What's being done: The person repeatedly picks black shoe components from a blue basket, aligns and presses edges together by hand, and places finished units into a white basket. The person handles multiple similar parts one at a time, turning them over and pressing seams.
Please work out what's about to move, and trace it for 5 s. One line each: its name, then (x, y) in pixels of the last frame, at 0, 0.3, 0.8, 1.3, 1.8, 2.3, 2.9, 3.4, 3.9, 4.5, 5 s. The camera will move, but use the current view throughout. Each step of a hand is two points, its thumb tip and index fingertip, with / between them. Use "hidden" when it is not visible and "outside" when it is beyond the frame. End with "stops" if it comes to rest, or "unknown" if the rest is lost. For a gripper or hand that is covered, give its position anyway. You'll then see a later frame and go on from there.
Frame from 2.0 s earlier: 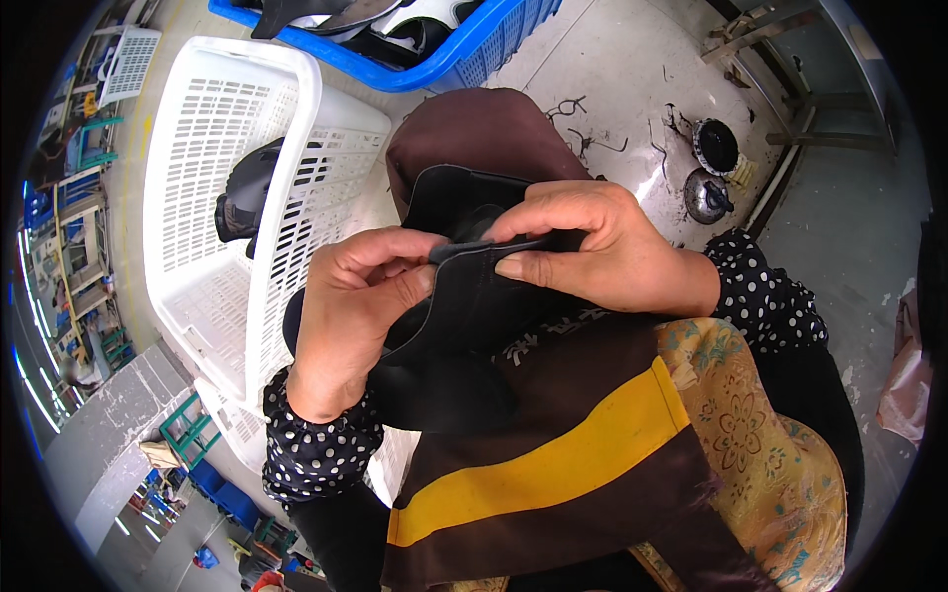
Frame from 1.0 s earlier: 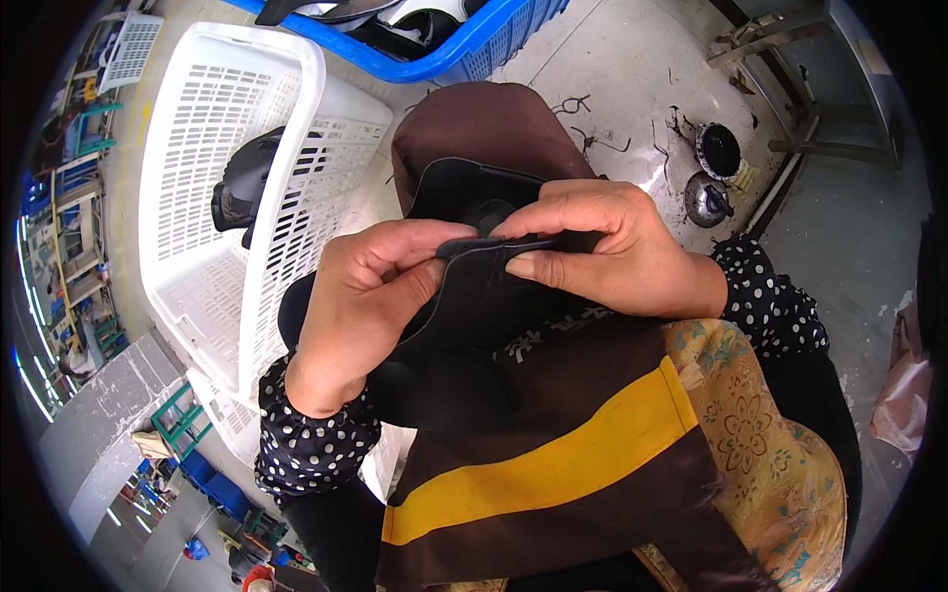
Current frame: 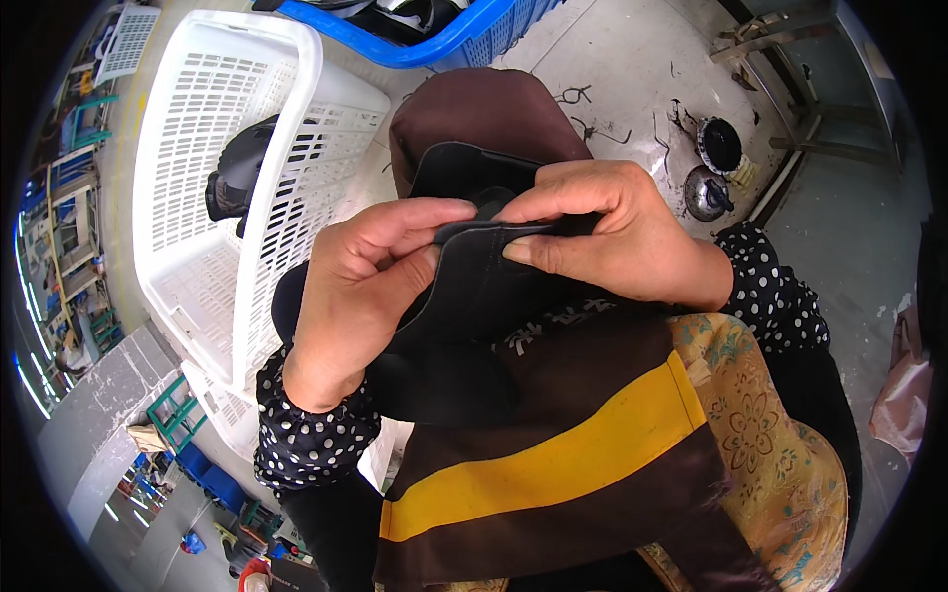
black leather shoe upper: (456, 289) (452, 290) (457, 297) (456, 300) (448, 316) (420, 316) (432, 313) (433, 305) (431, 303) (441, 323) (440, 313)
left hand: (444, 252)/(466, 206) (437, 256)/(468, 201) (454, 261)/(467, 198) (450, 288)/(456, 215) (462, 308)/(467, 263) (420, 336)/(386, 313) (436, 332)/(419, 339) (431, 316)/(414, 320) (433, 315)/(416, 321) (460, 332)/(458, 304) (452, 330)/(440, 316)
right hand: (519, 258)/(500, 235) (519, 255)/(504, 234) (518, 250)/(506, 232) (516, 253)/(504, 230) (490, 269)/(491, 260) (509, 247)/(515, 238) (517, 252)/(520, 240) (521, 253)/(529, 243) (516, 260)/(524, 250) (499, 296)/(479, 282) (503, 311)/(489, 307)

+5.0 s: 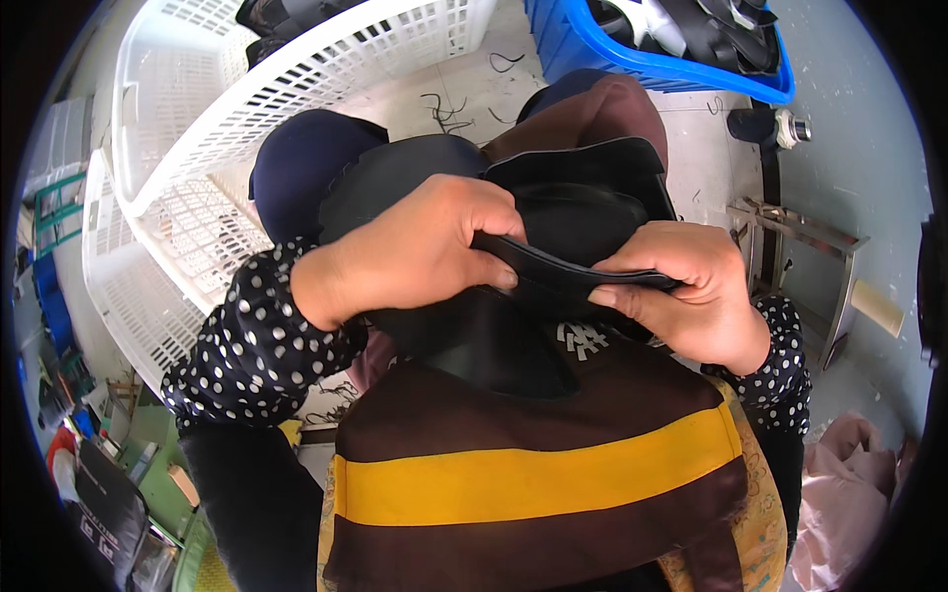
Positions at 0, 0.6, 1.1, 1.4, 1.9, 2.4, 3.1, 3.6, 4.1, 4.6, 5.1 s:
black leather shoe upper: (521, 259) (551, 241) (537, 260) (514, 246) (503, 240) (507, 242) (509, 223) (209, 1) (335, 3) stops
left hand: (504, 283)/(509, 262) (494, 266)/(488, 243) (578, 269)/(549, 238) (550, 263)/(540, 238) (531, 261)/(521, 245) (545, 255)/(501, 242) (519, 313)/(549, 301) unknown
right hand: (601, 294)/(606, 283) (610, 275)/(615, 255) (609, 217)/(628, 230) (634, 192)/(650, 236) (620, 253)/(625, 251) (626, 225)/(636, 243) (778, 290)/(768, 222) (667, 137)/(652, 120) (656, 25)/(659, 14) outside outside

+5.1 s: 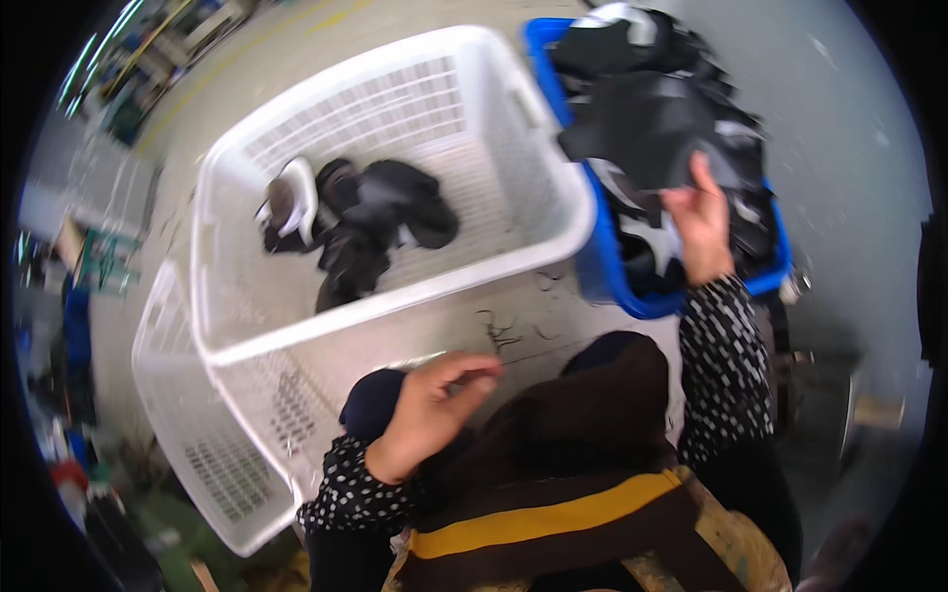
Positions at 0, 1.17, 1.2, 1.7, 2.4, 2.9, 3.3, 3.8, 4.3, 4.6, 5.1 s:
black leather shoe upper: (655, 130) (724, 165) stops
black shoe upper with grey lining: hidden (647, 213) (653, 218) (666, 207) (655, 222) (638, 220) (682, 258) (713, 287) (551, 298) (523, 346) (557, 353)
left hand: (485, 384)/(495, 365) (508, 348)/(513, 337) (510, 347)/(515, 336) (621, 179)/(613, 169) (661, 195)/(661, 174) (594, 107)/(599, 116) (650, 178)/(642, 179) (623, 253)/(638, 250) (570, 410)/(565, 357) (494, 399)/(485, 351) (467, 455)/(493, 450)
right hand: (698, 153)/(686, 147) (679, 217)/(689, 203) (689, 228)/(698, 215) (701, 174)/(700, 186) (632, 127)/(638, 126) (619, 141)/(618, 135) (696, 211)/(705, 204) (856, 237)/(857, 216) (698, 237)/(705, 217) (713, 324)/(726, 292) (613, 436)/(625, 413)

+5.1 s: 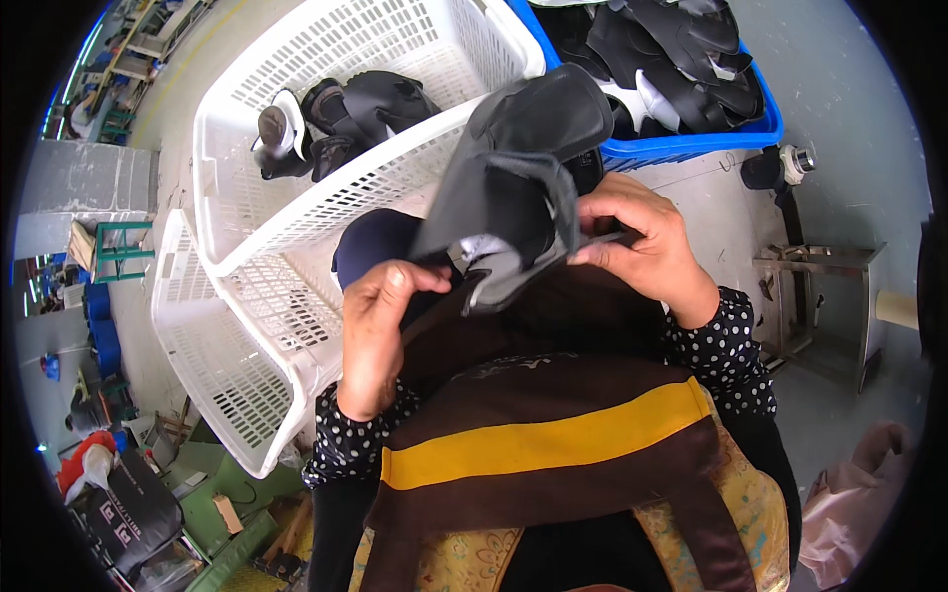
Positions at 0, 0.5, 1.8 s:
black shoe upper with grey lining: (511, 185) (500, 208) (557, 270)
left hand: (395, 262)/(440, 275) (459, 217)/(471, 217) (522, 318)/(531, 292)
right hand: (572, 258)/(575, 221) (527, 287)/(537, 268) (607, 343)/(615, 323)

